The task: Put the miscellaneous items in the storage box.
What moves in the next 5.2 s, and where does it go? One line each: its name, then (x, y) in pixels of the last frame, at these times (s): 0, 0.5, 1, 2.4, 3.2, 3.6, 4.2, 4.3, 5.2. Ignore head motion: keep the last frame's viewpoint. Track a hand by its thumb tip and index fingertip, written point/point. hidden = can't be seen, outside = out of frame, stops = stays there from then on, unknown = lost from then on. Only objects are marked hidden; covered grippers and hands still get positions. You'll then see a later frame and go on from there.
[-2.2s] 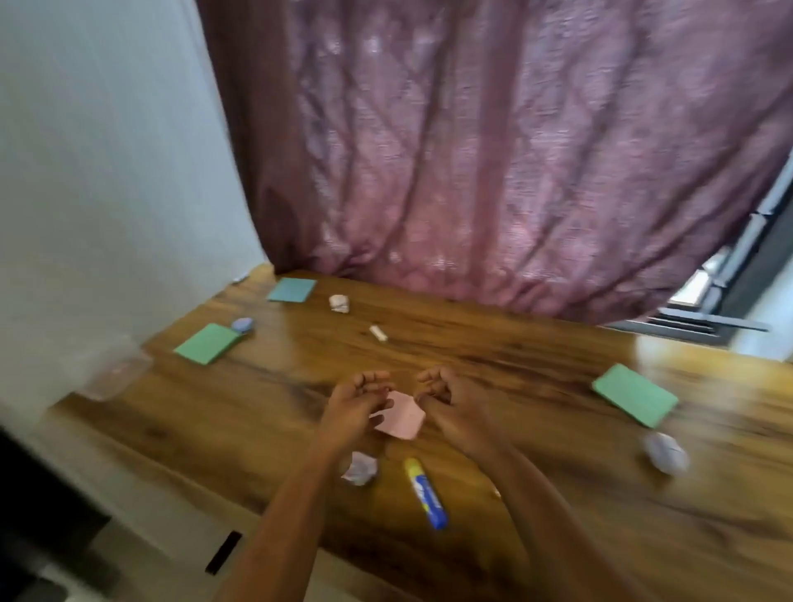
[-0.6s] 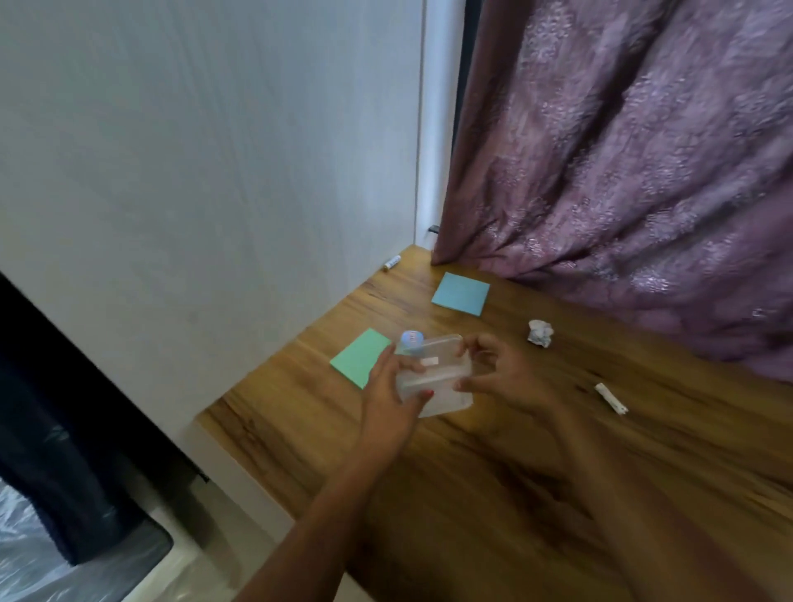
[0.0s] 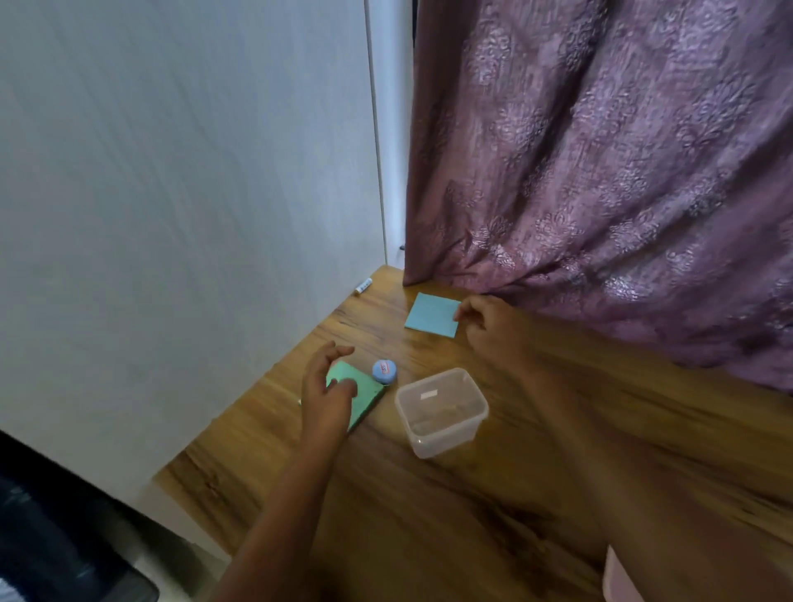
clear plastic storage box: (441, 412) (441, 412) (441, 412) (425, 397) (454, 417) (447, 411) (352, 350) (345, 351) (548, 477)
small white eraser: (363, 285) (363, 285) (363, 286) (411, 420) (448, 433) (438, 431) (340, 373) (332, 374) (536, 500)
small white eraser: (590, 417) (590, 417) (590, 417) hidden (459, 403) (446, 422) (343, 365) (333, 367) (539, 484)
small round blue container: (384, 370) (384, 370) (384, 370) (384, 370) (384, 370) (384, 370) (384, 370) (384, 370) (582, 485)
left hand: (348, 380)/(350, 347) (333, 325)/(343, 303) (349, 305)/(359, 284) (415, 434)/(398, 374) (449, 445)/(447, 393) (447, 443)/(440, 380) (351, 380)/(330, 337) (344, 381)/(322, 339) (547, 529)/(554, 456)
right hand: (468, 322)/(450, 317) (366, 304)/(376, 285) (356, 296)/(368, 287) (474, 341)/(466, 340) (465, 403)/(455, 390) (458, 415)/(442, 396) (397, 367)/(395, 350) (378, 382)/(381, 359) (604, 499)/(605, 464)

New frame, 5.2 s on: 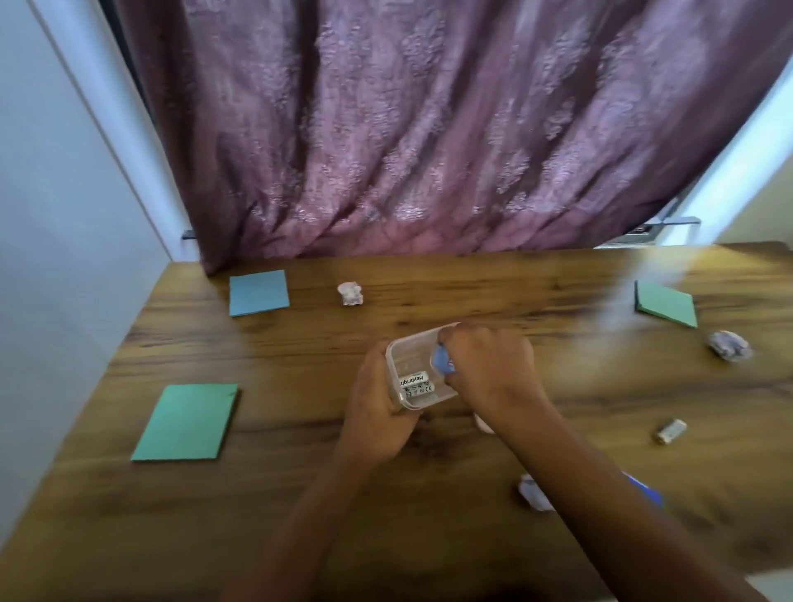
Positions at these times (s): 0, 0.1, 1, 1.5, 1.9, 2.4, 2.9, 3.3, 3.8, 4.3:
clear plastic storage box: (419, 369) (462, 378) (670, 409) (654, 363) (714, 365) (764, 351) outside outside outside outside
small white eraser: (419, 390) (461, 400) (652, 439) (642, 389) (715, 385) (773, 371) outside outside (790, 303) (786, 305)
small white eraser: (415, 379) (457, 388) (648, 428) (637, 380) (709, 375) (764, 362) outside outside (786, 296) (782, 298)
small white eraser: (670, 431) (670, 431) (670, 431) (707, 381) (712, 361) (740, 359) outside outside (791, 286) (787, 287)
small round blue container: (442, 360) (481, 372) (691, 424) (675, 375) (742, 379) (790, 362) outside outside outside outside
left hand: (433, 406)/(417, 349) (466, 419)/(448, 354) (665, 449)/(637, 382) (645, 398)/(632, 346) (728, 397)/(709, 342) outside/(752, 332) outside/(783, 316) outside outside/(772, 271) (785, 310)/(769, 270)
right hand: (458, 361)/(450, 337) (491, 374)/(483, 353) (706, 449)/(686, 425) (716, 389)/(705, 382) (727, 358)/(710, 353) (759, 353)/(735, 353) outside/(790, 328) outside outside outside

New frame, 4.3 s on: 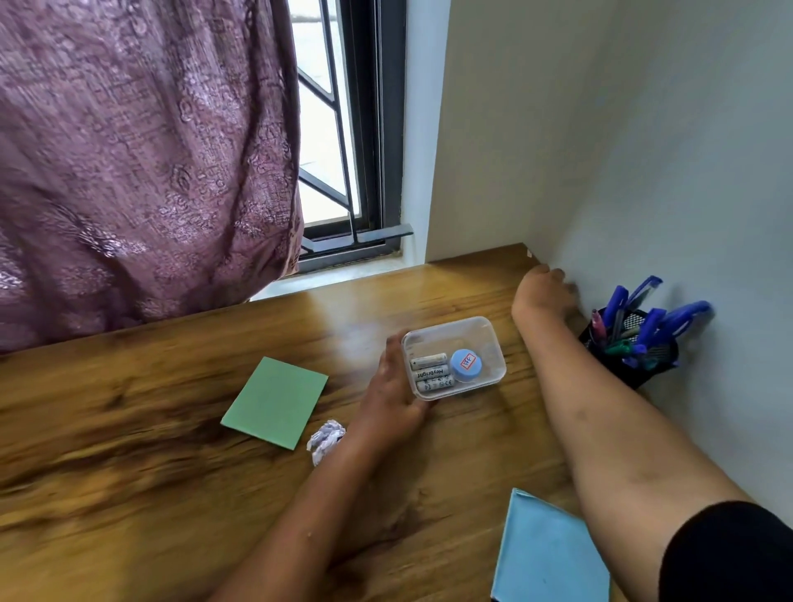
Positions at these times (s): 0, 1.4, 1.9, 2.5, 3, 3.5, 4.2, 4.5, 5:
clear plastic storage box: (454, 357) (377, 533) (370, 564) outside outside outside outside outside outside
small white eraser: (435, 385) (412, 479) (414, 490) (338, 491) (257, 557) outside outside outside outside
small white eraser: (431, 374) (408, 462) (406, 468) (335, 474) (252, 537) (212, 580) outside hidden hidden
small white eraser: (429, 361) (403, 453) (400, 460) (328, 471) (242, 527) (200, 572) outside hidden hidden
small white eraser: hidden (407, 425) (400, 429) (325, 450) (240, 505) (198, 548) outside outside outside
small round blue container: (466, 362) hidden hidden (371, 489) (272, 536) (235, 562) outside outside outside
left hand: (437, 393)/(418, 331) (433, 486)/(384, 410) (432, 498)/(380, 412) (354, 511)/(303, 431) (278, 579)/(222, 485) outside/(181, 523) outside outside outside
right hand: (543, 289)/(552, 276) (436, 413)/(432, 404) (430, 433)/(415, 412) (450, 413)/(397, 414) (356, 498)/(305, 504) (317, 516)/(268, 515) outside outside outside

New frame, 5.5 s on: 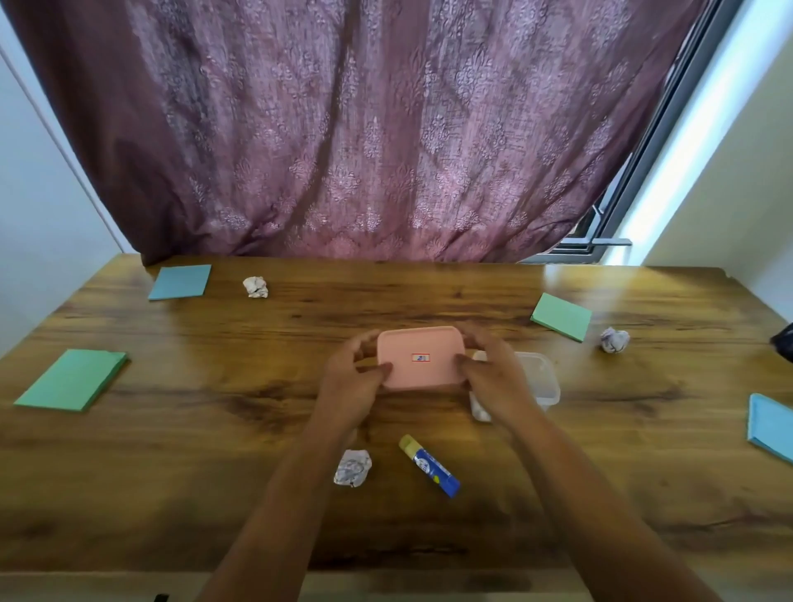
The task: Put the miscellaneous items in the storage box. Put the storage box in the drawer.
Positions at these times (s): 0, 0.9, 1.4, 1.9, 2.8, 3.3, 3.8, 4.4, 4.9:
clear plastic storage box: (530, 382) (530, 382) (525, 396) (520, 401) (508, 401) stops
pink box lid: (421, 357) (509, 375) stops
wooden desk drawer: hidden hidden hidden hidden (715, 578) (715, 578) (697, 564) (688, 575) outside
left hand: (391, 367)/(386, 329) (483, 369)/(476, 350) (486, 377)/(480, 359) (495, 342)/(494, 355) (521, 346)/(488, 321) (659, 564)/(642, 491) (653, 582)/(643, 492) (661, 592)/(645, 496) outside/(665, 551)
right hand: (467, 353)/(456, 324) (549, 360)/(539, 353) (543, 355)/(531, 355) (541, 348)/(538, 364) (614, 371)/(618, 361) (790, 601)/(791, 601) (676, 584)/(623, 564) outside/(628, 601) outside

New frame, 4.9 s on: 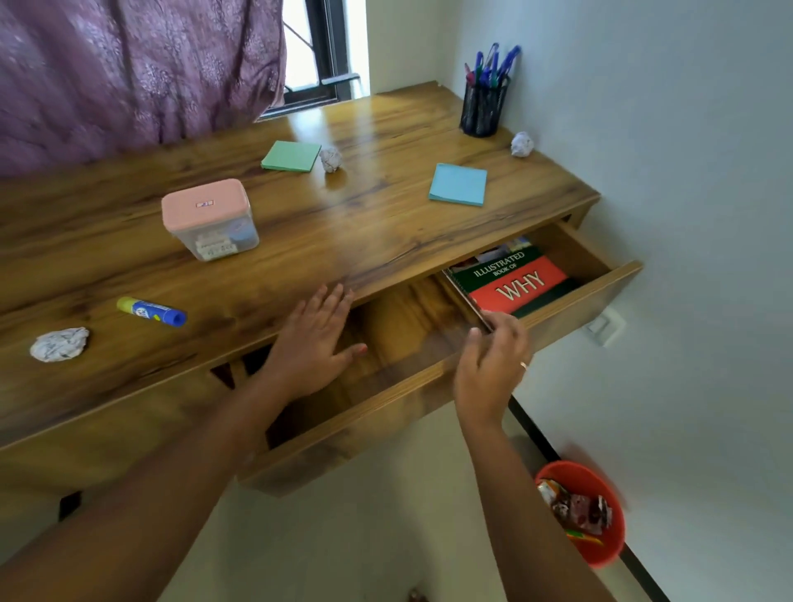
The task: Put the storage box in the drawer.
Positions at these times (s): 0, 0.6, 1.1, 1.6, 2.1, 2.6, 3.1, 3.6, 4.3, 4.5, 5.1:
clear plastic storage box: (217, 233) (217, 233) (217, 233) (217, 233) (217, 233) (217, 233) (216, 231) (221, 230) (372, 366) (388, 416) (383, 477)
pink box lid: (206, 204) (206, 204) (206, 204) (206, 204) (206, 204) (206, 204) (205, 203) (212, 205) (370, 353) (386, 411) (387, 467)
wooden desk drawer: (458, 379) (475, 396) (501, 420) (515, 408) (498, 406) stops
left hand: (365, 339)/(349, 287) (361, 481)/(380, 432) (390, 558)/(413, 500) (372, 583)/(404, 529) (267, 498)/(288, 476) (143, 332)/(149, 317) (148, 222)/(148, 224) (180, 215)/(182, 218) (334, 341)/(336, 333) (360, 370)/(367, 359) (372, 437)/(379, 410)
right hand: (479, 330)/(487, 314) (428, 428)/(442, 394) (457, 485)/(469, 452) (455, 502)/(464, 493) (322, 459)/(332, 458) (235, 302)/(217, 316) (241, 194)/(252, 199) (261, 213)/(264, 216) (408, 364)/(420, 360) (414, 420)/(423, 416) (436, 446)/(439, 438)

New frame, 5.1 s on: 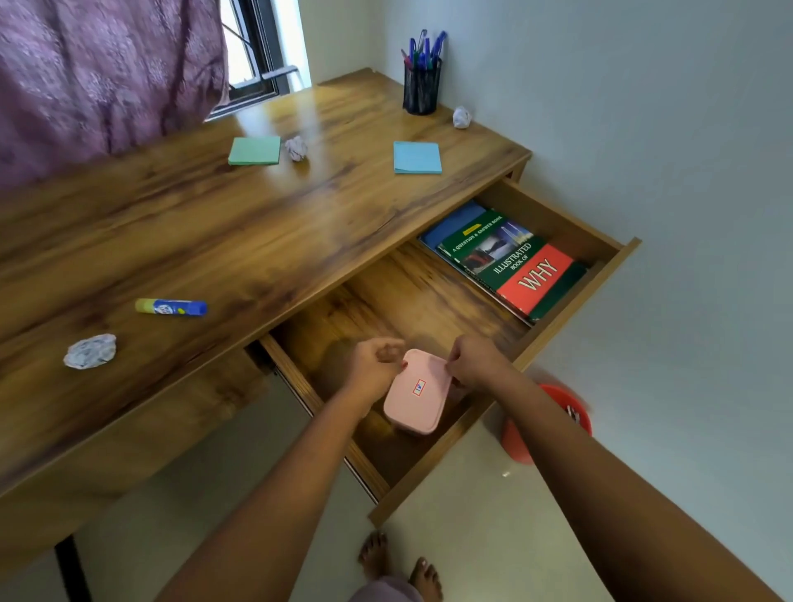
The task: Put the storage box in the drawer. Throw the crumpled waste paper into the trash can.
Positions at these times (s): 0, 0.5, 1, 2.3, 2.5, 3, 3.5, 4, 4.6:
clear plastic storage box: (415, 401) (422, 385) (431, 389) (479, 369) (479, 369) (479, 369) (479, 369) hidden hidden
pink box lid: (419, 390) (421, 377) (429, 382) (471, 349) (471, 349) (471, 349) hidden hidden hidden
wooden desk drawer: (496, 360) (496, 360) (496, 360) (527, 353) (531, 359) (488, 329) (420, 282) (400, 261) (443, 221)
left hand: (401, 369)/(400, 350) (392, 372)/(392, 365) (394, 377)/(391, 377) (466, 428)/(419, 397) (462, 429)/(411, 407) (407, 375)/(361, 356) (343, 303)/(308, 267) (310, 294)/(302, 253) (377, 200)/(372, 198)
right hand: (452, 367)/(451, 362) (457, 374)/(455, 369) (465, 370)/(467, 372) (538, 379)/(531, 346) (534, 388)/(535, 330) (494, 348)/(487, 289) (434, 253)/(419, 203) (408, 257)/(388, 238) (435, 144)/(432, 142)

